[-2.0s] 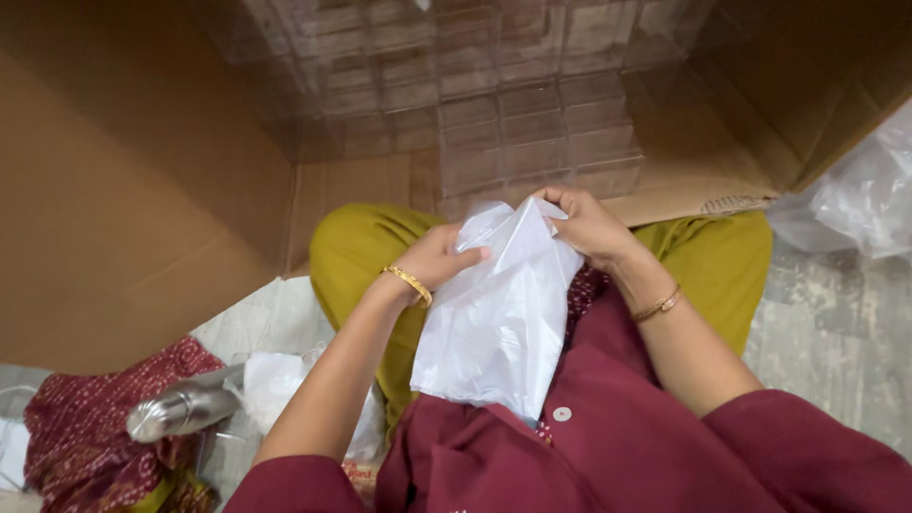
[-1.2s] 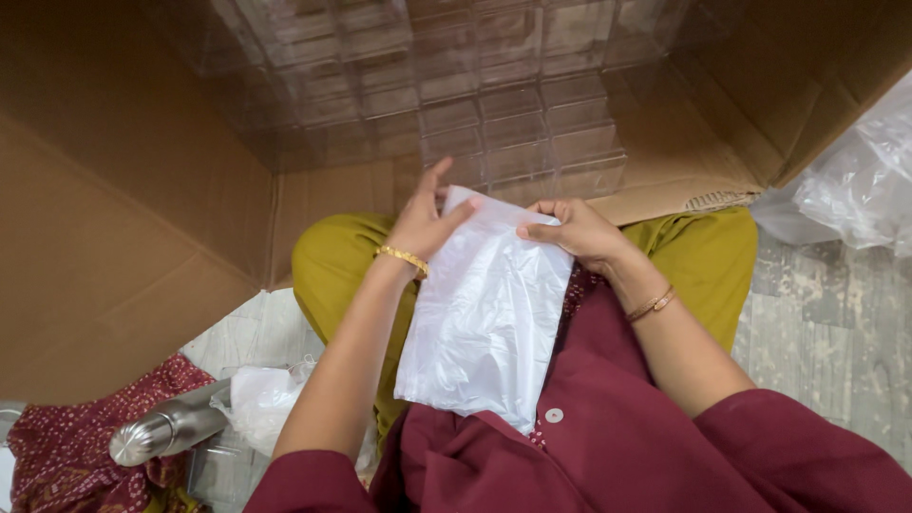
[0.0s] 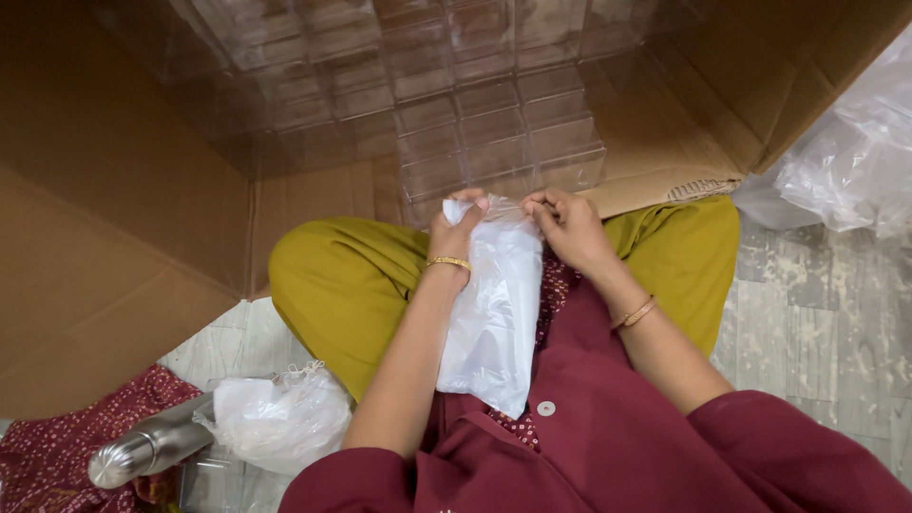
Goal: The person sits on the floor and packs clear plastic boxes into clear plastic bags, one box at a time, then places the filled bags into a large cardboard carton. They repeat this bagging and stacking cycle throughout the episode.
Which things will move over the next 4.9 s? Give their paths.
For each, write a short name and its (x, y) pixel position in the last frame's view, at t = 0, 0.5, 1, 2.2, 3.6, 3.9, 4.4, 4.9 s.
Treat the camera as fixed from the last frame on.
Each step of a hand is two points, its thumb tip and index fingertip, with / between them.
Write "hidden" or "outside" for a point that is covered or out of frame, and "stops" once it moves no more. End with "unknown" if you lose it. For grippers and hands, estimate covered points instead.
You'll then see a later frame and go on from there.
stack of thin plastic bags: (492, 311) (490, 305) (513, 280) (506, 307) (504, 280) (510, 287) (496, 288) (515, 278)
clear plastic bag: (506, 278) (538, 266) (600, 213) (823, 196) hidden hidden hidden hidden
clear plastic bag: hidden hidden hidden hidden hidden (533, 258) (527, 241) (545, 228)
clear plastic box: (570, 164) (570, 164) (570, 147) (789, 185) hidden hidden hidden hidden
clear plastic box: hidden hidden hidden (502, 154) (502, 154) (502, 154) (502, 154) (532, 164)
left hand: (484, 203)/(480, 196) (487, 176)/(492, 179) (558, 149)/(555, 132) (493, 183)/(513, 190) (499, 181)/(501, 179) (502, 181)/(512, 178) (473, 157)/(472, 171) (499, 164)/(497, 152)
right hand: (531, 207)/(526, 205) (622, 178)/(622, 195) (645, 139)/(628, 113) (902, 217)/(877, 175) (547, 178)/(544, 172) (547, 166)/(538, 166) (614, 149)/(608, 169) (595, 150)/(584, 130)

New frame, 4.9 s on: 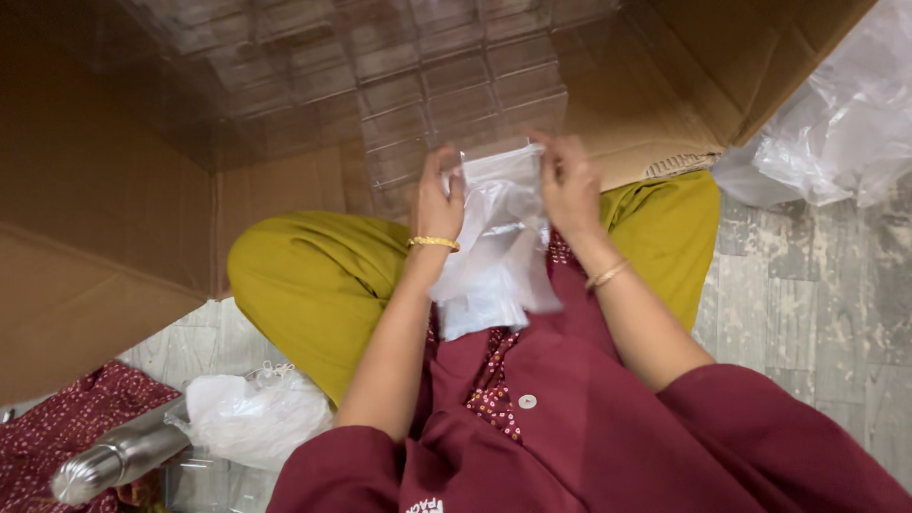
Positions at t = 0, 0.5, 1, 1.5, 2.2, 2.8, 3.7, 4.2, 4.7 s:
stack of thin plastic bags: (477, 278) (470, 279) (459, 277) (399, 237) (328, 285) (424, 298) (422, 314) (408, 301) (435, 306)
clear plastic bag: (503, 231) (531, 199) (567, 274) (775, 184) (828, 88) hidden hidden hidden hidden
clear plastic bag: hidden hidden hidden hidden hidden hidden (439, 272) (407, 231) (438, 239)
clear plastic box: (496, 164) (523, 173) (553, 280) (767, 191) (819, 93) hidden hidden hidden hidden
clear plastic box: hidden hidden hidden hidden hidden (462, 137) (462, 137) (462, 137) (443, 161)
left hand: (458, 172)/(456, 160) (487, 158)/(479, 164) (527, 168)/(521, 160) (380, 141)/(355, 129) (353, 186)/(364, 182) (389, 170)/(417, 189) (409, 195)/(418, 205) (368, 182)/(353, 181) (397, 176)/(401, 161)
right hand: (546, 157)/(535, 138) (569, 167)/(556, 162) (625, 216)/(588, 211) (826, 225)/(788, 217) (868, 90)/(864, 95) (448, 203)/(441, 189) (446, 182)/(437, 185) (442, 151)/(432, 144) (493, 165)/(473, 133)

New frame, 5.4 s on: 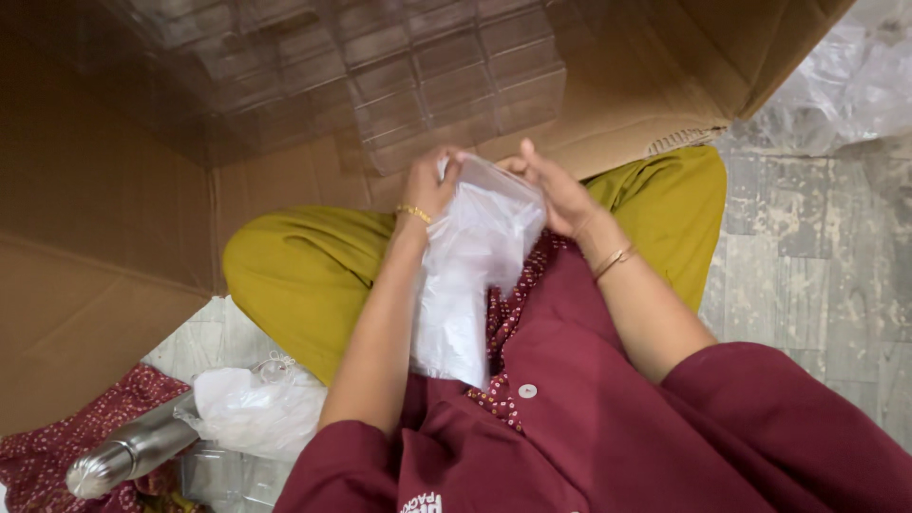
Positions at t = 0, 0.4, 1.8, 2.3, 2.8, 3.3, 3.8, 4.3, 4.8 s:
stack of thin plastic bags: (453, 299) (447, 253) (441, 267) (484, 223) (491, 250) (484, 263) (492, 248) (486, 239) (470, 240)
clear plastic bag: (492, 221) (647, 144) hidden hidden hidden hidden hidden hidden hidden
clear plastic bag: hidden hidden (455, 224) (541, 156) (514, 230) (517, 242) (898, 87) hidden hidden
clear plastic box: (496, 200) (647, 138) hidden hidden hidden hidden hidden hidden hidden
clear plastic box: (530, 103) (530, 103) (530, 103) (525, 84) (518, 187) (521, 251) (895, 96) hidden hidden
left hand: (461, 160)/(460, 158) (466, 116)/(461, 120) (430, 144)/(440, 159) (489, 105)/(483, 79) (475, 162)/(481, 163) (504, 158)/(504, 157) (464, 157)/(475, 154) (441, 130)/(471, 140) (441, 148)/(449, 141)
right hand: (524, 148)/(498, 166) (674, 129)/(651, 99) (468, 139)/(464, 147) (574, 62)/(558, 38) (562, 153)/(553, 145) (554, 182)/(513, 199) outside (684, 98)/(673, 96) (485, 161)/(485, 157)

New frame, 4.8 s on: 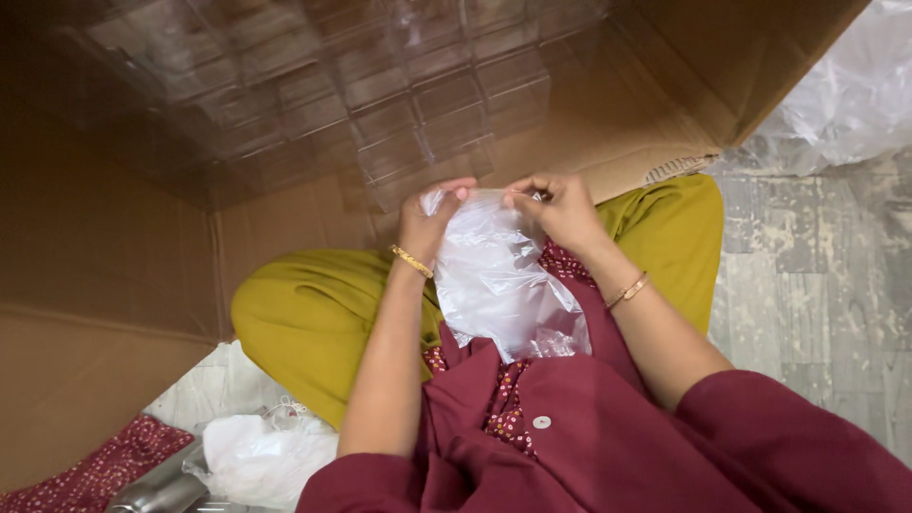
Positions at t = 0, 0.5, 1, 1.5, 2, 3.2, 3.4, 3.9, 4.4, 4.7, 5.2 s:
stack of thin plastic bags: (496, 278) (485, 283) (481, 264) (489, 287) (499, 296) (508, 270) (499, 272) (497, 270) (498, 270) (469, 277) (459, 263)
clear plastic bag: (510, 268) (504, 276) (500, 194) (540, 255) (539, 244) hidden hidden hidden hidden hidden hidden
clear plastic bag: hidden hidden hidden hidden hidden hidden hidden hidden (501, 248) (468, 228) (438, 214)
clear plastic box: (462, 152) (462, 152) (466, 153) (513, 222) (535, 239) hidden hidden hidden hidden hidden hidden
left hand: (463, 190)/(469, 181) (425, 181)/(444, 195) (441, 170)/(429, 142) (465, 207)/(478, 204) (488, 198)/(492, 205) (490, 186)/(494, 171) (483, 193)/(485, 187) (476, 189)/(479, 179) (467, 181)/(473, 183) (400, 179)/(405, 191) (382, 184)/(381, 180)
right hand: (508, 201)/(507, 195) (533, 173)/(533, 195) (510, 138)/(490, 109) (559, 196)/(550, 187) (579, 208)/(539, 219) (551, 187)/(550, 164) (517, 198)/(513, 192) (511, 182)/(510, 177) (498, 165)/(493, 165) (543, 148)/(545, 175) (461, 156)/(439, 121)

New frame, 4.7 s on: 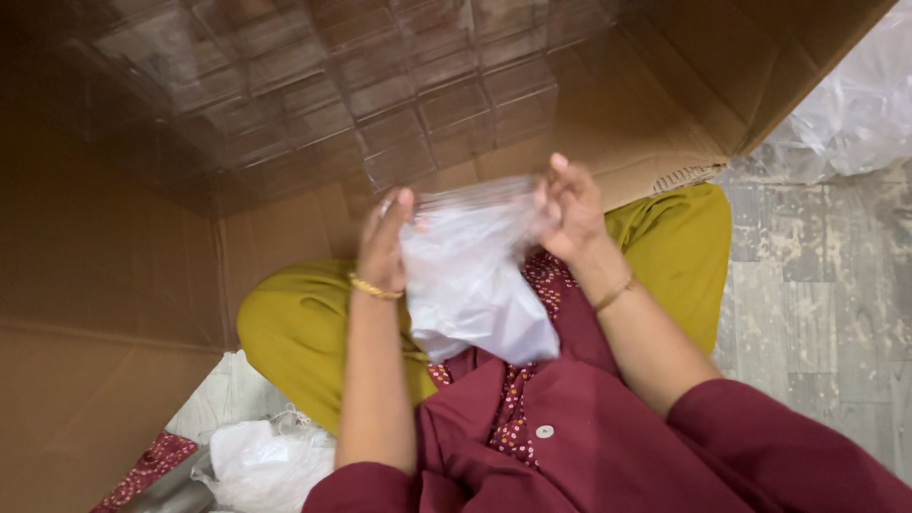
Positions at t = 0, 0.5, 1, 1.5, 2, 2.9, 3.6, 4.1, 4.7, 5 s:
stack of thin plastic bags: (477, 292) (467, 275) (494, 306) (523, 299) (522, 285) (419, 249) (457, 291) (475, 303) (481, 309) (500, 307)
clear plastic bag: (477, 245) (446, 228) (515, 247) (593, 284) outside hidden hidden hidden hidden hidden
clear plastic bag: hidden hidden hidden hidden hidden hidden hidden hidden (488, 279) (528, 269)
clear plastic box: (405, 182) (426, 189) (506, 232) (584, 282) outside hidden hidden hidden hidden hidden
clear plastic box: hidden hidden hidden hidden hidden (534, 127) (483, 174) (486, 183) stops
clear plastic box: hidden hidden hidden hidden hidden (450, 105) (464, 137) (472, 152) stops
left hand: (410, 196)/(414, 206) (390, 197)/(389, 193) (448, 215)/(459, 225) (533, 203)/(526, 189) (489, 202)/(500, 201) (381, 163)/(361, 113) (468, 208)/(448, 150) (452, 222)/(465, 224) (452, 221)/(465, 235) (478, 223)/(471, 237)
right hand: (553, 167)/(554, 194) (471, 172)/(449, 138) (523, 227)/(527, 209) (631, 225)/(597, 229) outside (568, 142)/(559, 110) (555, 185)/(556, 145) (494, 256)/(489, 224) (512, 218)/(505, 237) (605, 199)/(593, 196)

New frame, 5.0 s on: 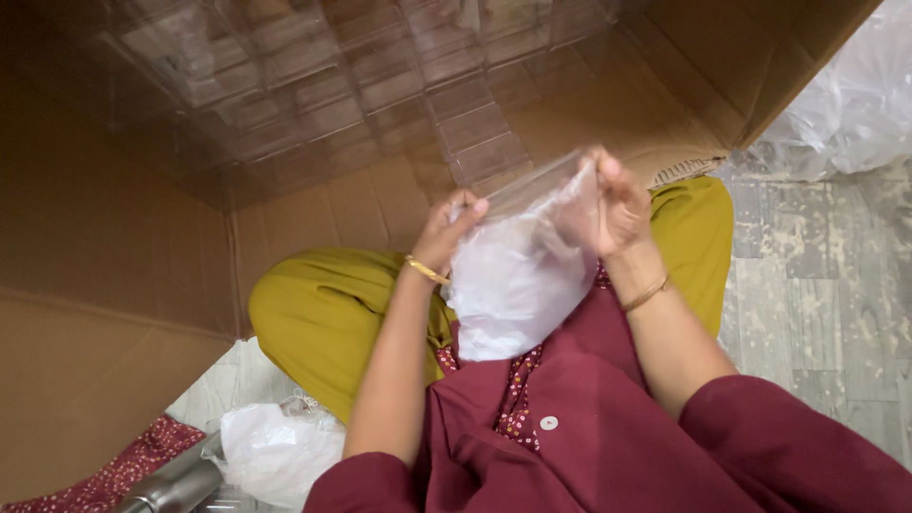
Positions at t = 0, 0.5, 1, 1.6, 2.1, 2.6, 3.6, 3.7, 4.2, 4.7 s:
stack of thin plastic bags: (506, 285) (494, 285) (506, 306) (520, 280) (519, 274) (510, 276) (497, 277) (490, 282) (496, 250) (495, 306)
clear plastic bag: (534, 245) (517, 242) (532, 279) (906, 106) hidden hidden hidden hidden hidden hidden
clear plastic bag: hidden hidden hidden hidden hidden hidden (512, 245) (516, 243) (493, 175) (516, 213)
clear plastic box: (493, 162) (503, 191) (533, 272) (902, 117) hidden hidden hidden hidden hidden hidden
clear plastic box: (475, 130) (475, 130) (475, 130) (475, 130) (475, 130) (475, 130) (475, 130) (475, 130) (481, 133) (513, 207)
left hand: (485, 202)/(477, 217) (460, 198)/(465, 194) (505, 202)/(505, 201) (506, 199)/(509, 187) (500, 189)/(508, 179) (497, 194)/(499, 181) (457, 168)/(463, 192) (454, 173)/(461, 176) (445, 146)/(440, 127) (470, 220)/(470, 204)
right hand: (610, 172)/(598, 169) (541, 169)/(538, 166) (561, 201)/(525, 230) outside (682, 148)/(664, 149) (533, 196)/(528, 197) (553, 150)/(555, 181) (594, 138)/(590, 153) (526, 128)/(517, 105) (544, 189)/(544, 184)

